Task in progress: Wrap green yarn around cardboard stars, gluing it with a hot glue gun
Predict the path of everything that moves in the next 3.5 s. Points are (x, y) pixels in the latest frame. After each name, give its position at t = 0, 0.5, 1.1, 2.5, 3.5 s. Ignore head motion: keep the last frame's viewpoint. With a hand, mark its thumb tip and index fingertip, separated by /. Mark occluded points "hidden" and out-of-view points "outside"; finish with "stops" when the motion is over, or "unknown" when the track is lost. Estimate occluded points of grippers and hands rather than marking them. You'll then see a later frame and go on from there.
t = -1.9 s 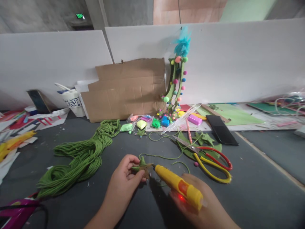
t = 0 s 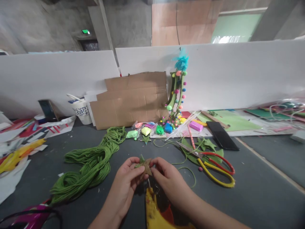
cardboard star wrapped in green yarn: (145, 166) (145, 167) (146, 172) (152, 177) (148, 174)
left hand: (146, 168)/(139, 162) (145, 167)/(138, 162) (150, 177)/(147, 172) (155, 180)/(153, 174) (152, 178)/(150, 178)
right hand: (153, 169)/(149, 170) (157, 175)/(149, 177) (157, 179)/(157, 183) (154, 177)/(158, 176) (157, 171)/(155, 175)

